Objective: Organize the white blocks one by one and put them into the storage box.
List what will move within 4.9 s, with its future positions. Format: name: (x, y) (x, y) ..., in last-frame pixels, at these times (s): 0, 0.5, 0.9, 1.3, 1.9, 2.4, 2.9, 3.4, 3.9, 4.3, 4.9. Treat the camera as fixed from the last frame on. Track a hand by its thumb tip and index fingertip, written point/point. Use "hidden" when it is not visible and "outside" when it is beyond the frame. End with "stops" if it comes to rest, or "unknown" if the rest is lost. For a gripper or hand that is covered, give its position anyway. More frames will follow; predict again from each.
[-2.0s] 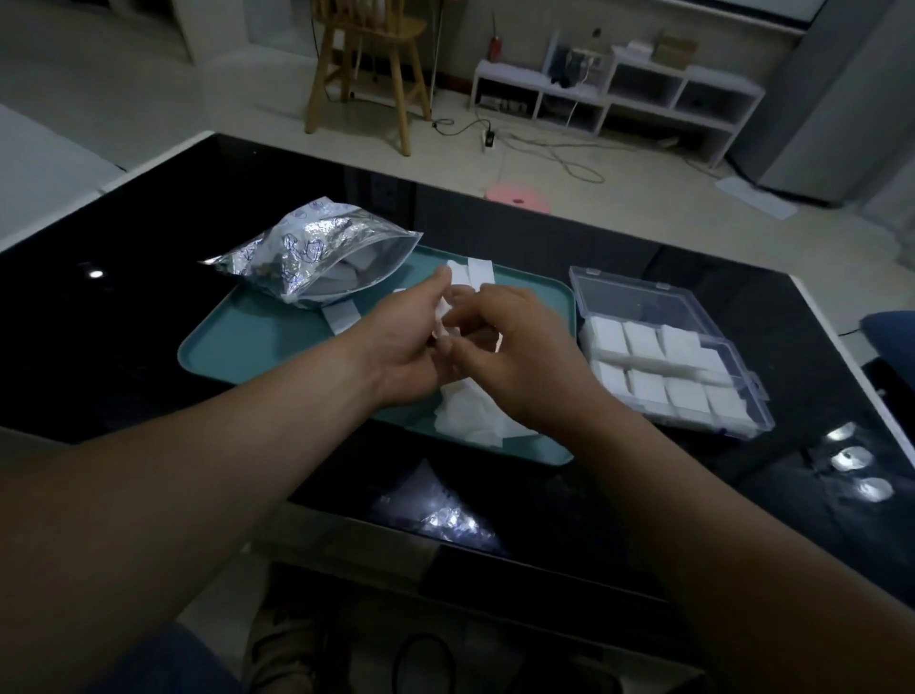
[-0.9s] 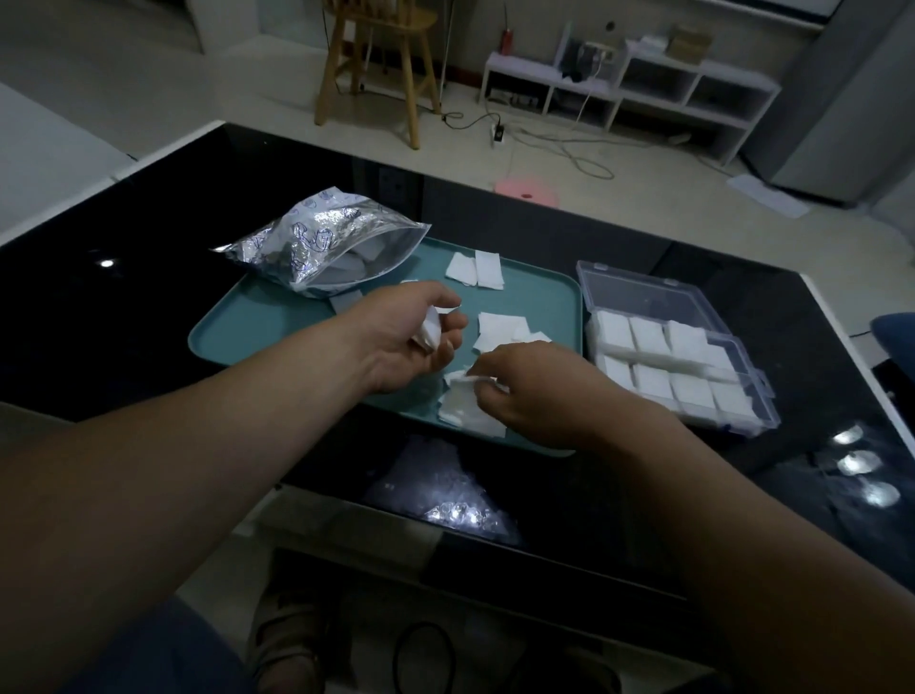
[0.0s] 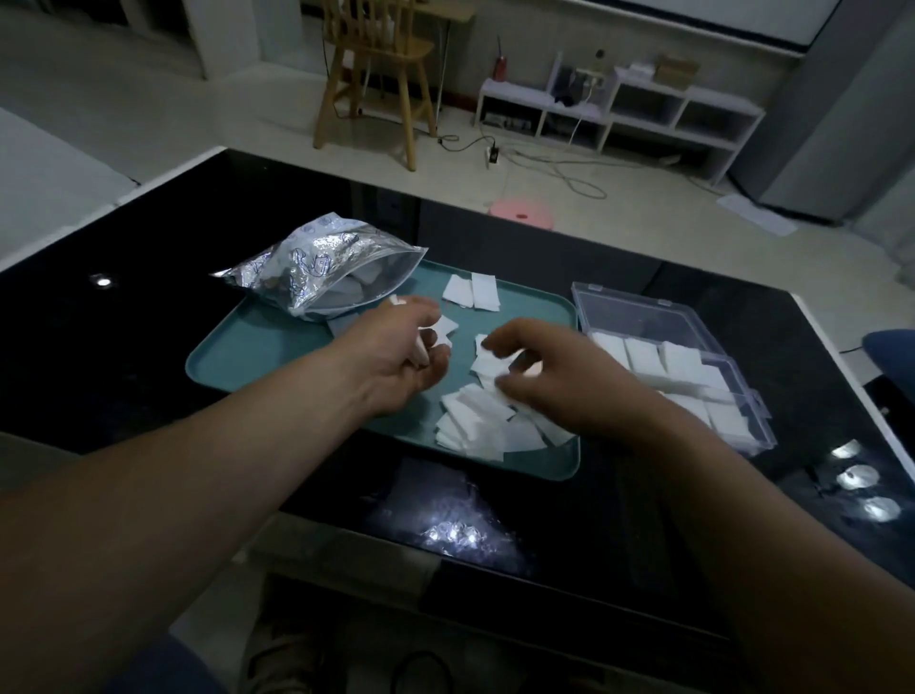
stack of white pads: (422, 346) (423, 355) (431, 325) (461, 341) (455, 330) (452, 339) (450, 348) (450, 319) (449, 339) (447, 316) (474, 339)
bunch of white pads: (479, 414) (485, 409) (501, 344) (509, 360) (495, 341) (510, 349) (500, 325) (495, 323) (498, 310) (493, 316) (499, 333)
left hand: (440, 316)/(441, 308) (447, 323)/(449, 326) (459, 331)/(460, 312) (506, 353)/(486, 350) (481, 331)/(484, 337) (469, 363)/(513, 328) (482, 326)/(482, 316) (482, 333)/(480, 313) (478, 309)/(479, 314) (484, 324)/(481, 314) (485, 305)/(487, 301)
right hand: (499, 377)/(483, 344) (478, 393)/(501, 415) (521, 319)/(520, 361) (520, 347)/(498, 349) (521, 347)/(508, 353) (523, 336)/(508, 345) (521, 327)/(522, 340) (507, 332)/(507, 341) (529, 345)/(528, 343) (499, 346)/(500, 344) (512, 331)/(516, 363)

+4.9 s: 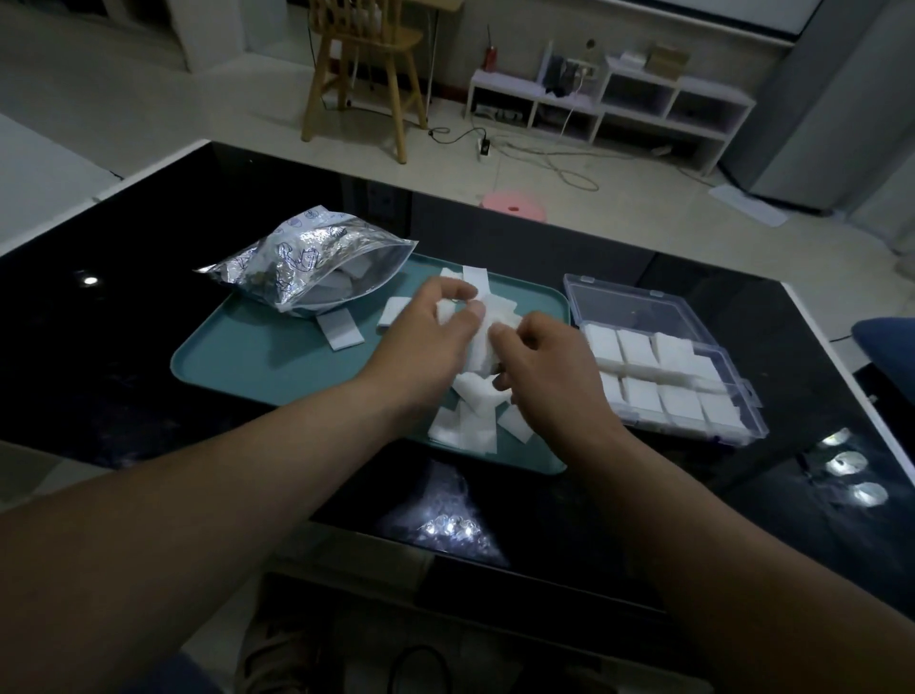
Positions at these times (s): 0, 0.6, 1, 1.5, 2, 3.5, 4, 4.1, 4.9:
stack of white pads: (465, 332) (491, 350) (458, 329) (489, 350) (465, 352) (546, 363) (659, 336) (683, 339) (721, 359)
bunch of white pads: (490, 326) (496, 350) (530, 332) (500, 351) (512, 357) hidden hidden hidden hidden
left hand: (476, 297)/(477, 294) (504, 357)/(507, 324) (469, 354)/(489, 301) (508, 362)/(513, 314) (501, 325)/(503, 318) (534, 296)/(584, 353) (641, 346)/(673, 337) (663, 348)/(690, 352) (684, 382)/(695, 349)
right hand: (503, 324)/(508, 356) (504, 327)/(489, 354) (559, 315)/(543, 336) (511, 327)/(510, 369) (519, 310)/(530, 361) (522, 387)/(555, 377) (646, 336)/(655, 321) (669, 329)/(672, 333) (727, 359)/(727, 350)

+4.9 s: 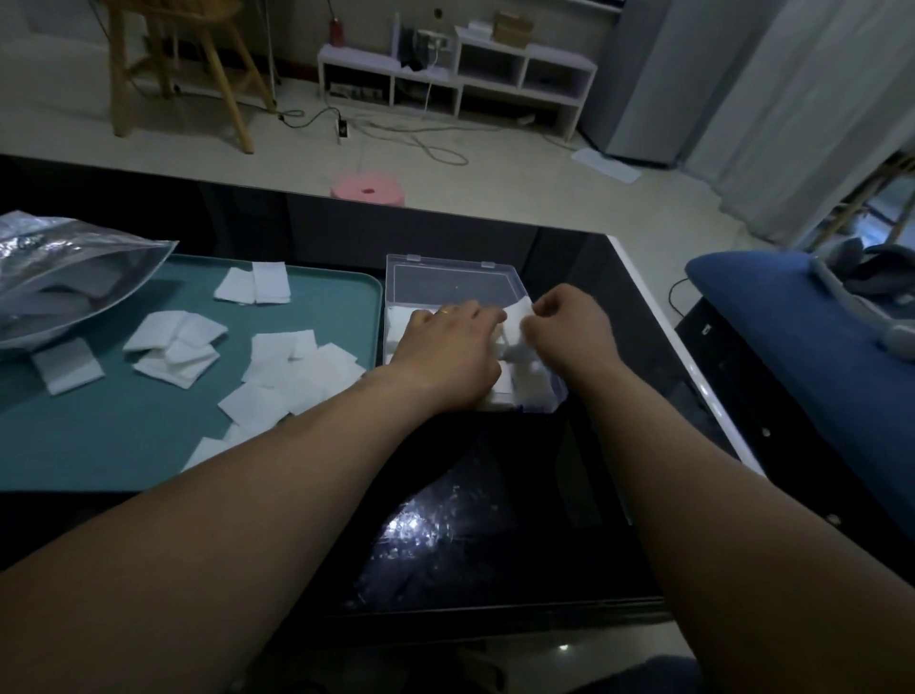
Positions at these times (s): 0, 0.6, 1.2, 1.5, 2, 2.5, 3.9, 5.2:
stack of white pads: (518, 323) (497, 332) stops
stack of white pads: (305, 379) (309, 379) (313, 378) (313, 373) (320, 367) (298, 370) (236, 370) (245, 370)
left hand: (490, 353)/(501, 316) (431, 309)/(446, 285) (254, 420)/(226, 390) (276, 412)/(262, 369) (190, 329)/(200, 326) (238, 322)/(250, 287) (208, 352)/(196, 346) (222, 305)/(252, 318)
right hand: (531, 321)/(531, 312) (515, 295)/(508, 292) (313, 406)/(301, 350) (292, 387)/(322, 350) (295, 358)/(309, 367) (269, 340)/(255, 349) (197, 390)/(208, 358) (179, 332)/(218, 317)

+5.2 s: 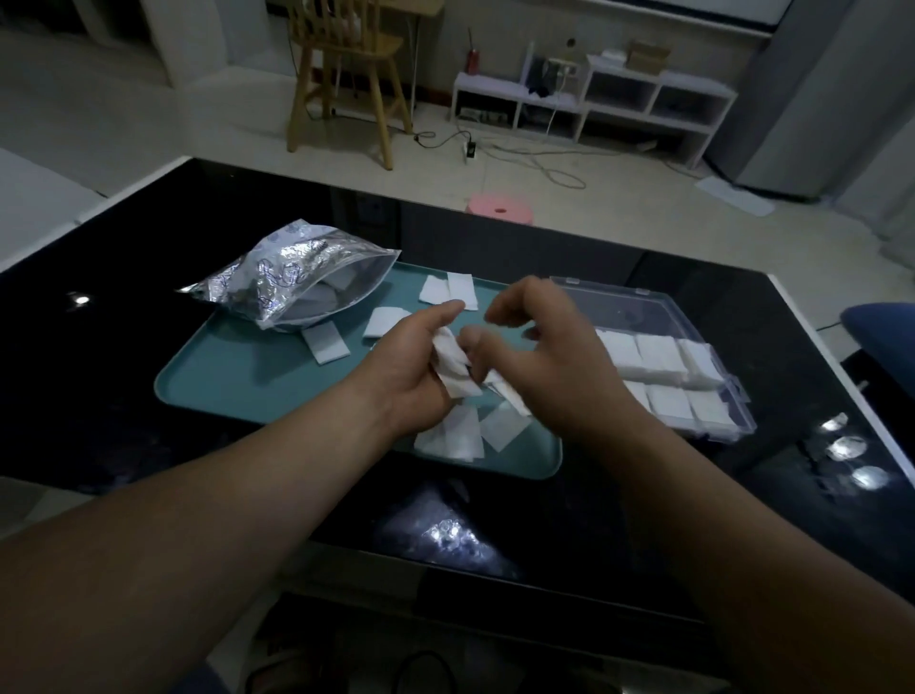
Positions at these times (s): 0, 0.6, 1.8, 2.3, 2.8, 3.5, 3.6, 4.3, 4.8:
stack of white pads: (455, 365) (454, 344) (431, 362) (441, 365) (445, 379) (477, 373) (479, 370) (417, 344) (415, 354)
few white pads: (509, 392) (509, 392) (509, 392) (509, 389) (498, 367) hidden hidden hidden hidden
overlapping white pads: (452, 436) (452, 436) (452, 436) (452, 436) (452, 436) (452, 436) (452, 436) (447, 432) (498, 361)
left hand: (472, 310)/(487, 323) (451, 284)/(477, 311) (447, 285)/(449, 331) (462, 305)/(472, 343) (472, 336)/(472, 354) (498, 316)/(517, 347) (498, 312)/(517, 349) (448, 308)/(444, 315) (447, 310)/(436, 311)
right hand: (468, 330)/(492, 321) (486, 336)/(499, 339) (552, 303)/(547, 313) (512, 389)/(529, 379) (513, 376)/(517, 376) (474, 404)/(498, 371) (472, 399)/(501, 365) (453, 449)/(446, 396) (488, 369)/(498, 356)

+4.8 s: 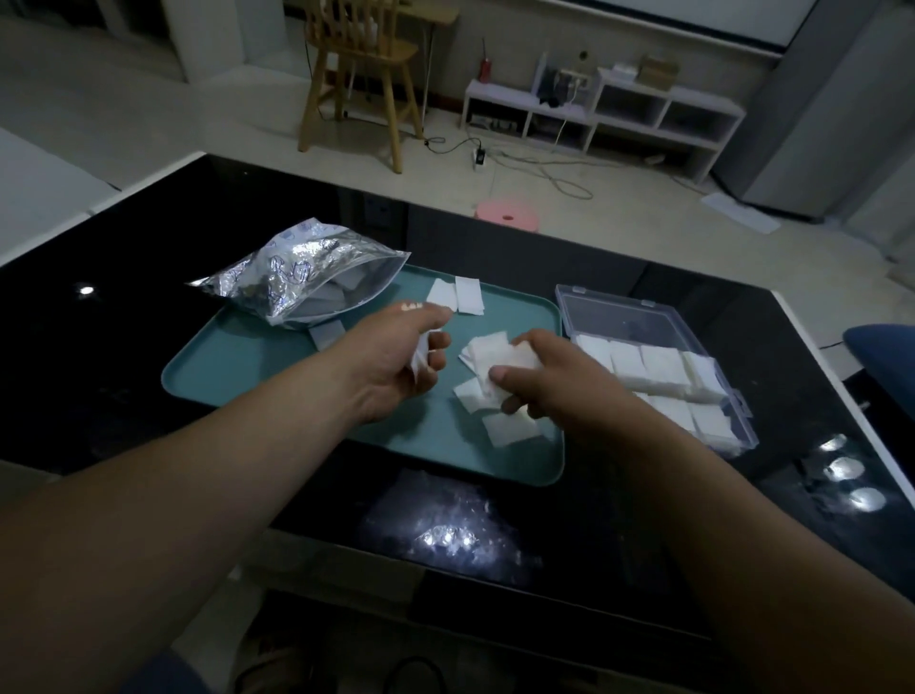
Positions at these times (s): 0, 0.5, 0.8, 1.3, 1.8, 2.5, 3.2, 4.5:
stack of white pads: (422, 355) (446, 360) (455, 367) (493, 382) (527, 386) (578, 369) (617, 385) hidden
pair of white pads: (456, 295) (456, 295) (456, 295) (456, 295) (456, 295) (456, 295) (456, 295) (438, 292)
pile of white pads: (402, 330) (402, 330) (402, 330) (402, 330) (402, 330) (402, 330) (402, 330) (424, 341)
left hand: (455, 313)/(445, 313) (476, 321)/(475, 320) (488, 326)/(488, 341) (521, 315)/(541, 357) (528, 328)/(583, 374) (570, 363)/(612, 360) (587, 385)/(593, 369) (416, 336)/(424, 320)
right hand: (494, 372)/(504, 360) (508, 357)/(519, 349) (530, 349)/(527, 339) (493, 417)/(517, 378) (503, 422)/(539, 382) (571, 386)/(595, 370) (632, 383)/(642, 387) (427, 304)/(445, 279)

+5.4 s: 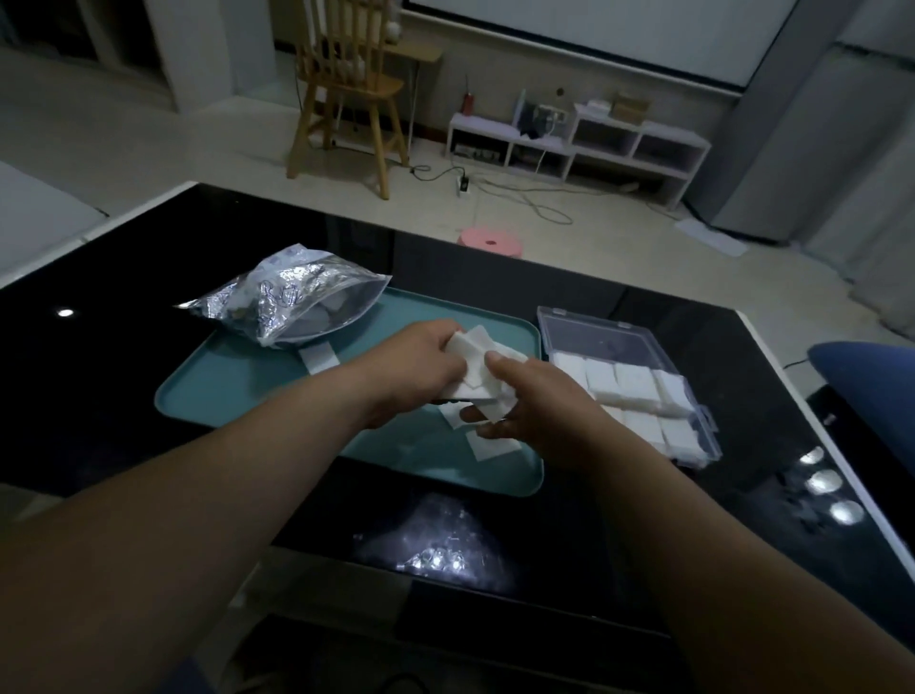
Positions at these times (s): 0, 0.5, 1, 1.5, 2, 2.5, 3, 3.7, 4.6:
pair of white pads: (493, 365) (497, 352) (518, 362) (501, 395) (482, 380) (502, 401) (518, 362) (487, 377) (487, 392)
pile of white pads: (469, 366) (488, 365) (483, 379) (465, 365) (448, 351) (486, 377) (454, 390) (470, 405) (476, 404)
left hand: (452, 369)/(474, 365) (479, 362)/(495, 355) (461, 367)/(480, 347) (483, 381)/(514, 355) (463, 352)/(479, 334) (491, 381)/(501, 363) (470, 365)/(490, 349) (489, 366)/(518, 366) (489, 352)/(519, 385)
right hand: (487, 354)/(468, 364) (513, 358)/(475, 361) (519, 363)/(509, 364) (501, 391)/(484, 397) (497, 385)/(486, 371) (503, 389)/(507, 379) (538, 338)/(542, 326) (465, 400)/(495, 377) (493, 378)/(505, 374)

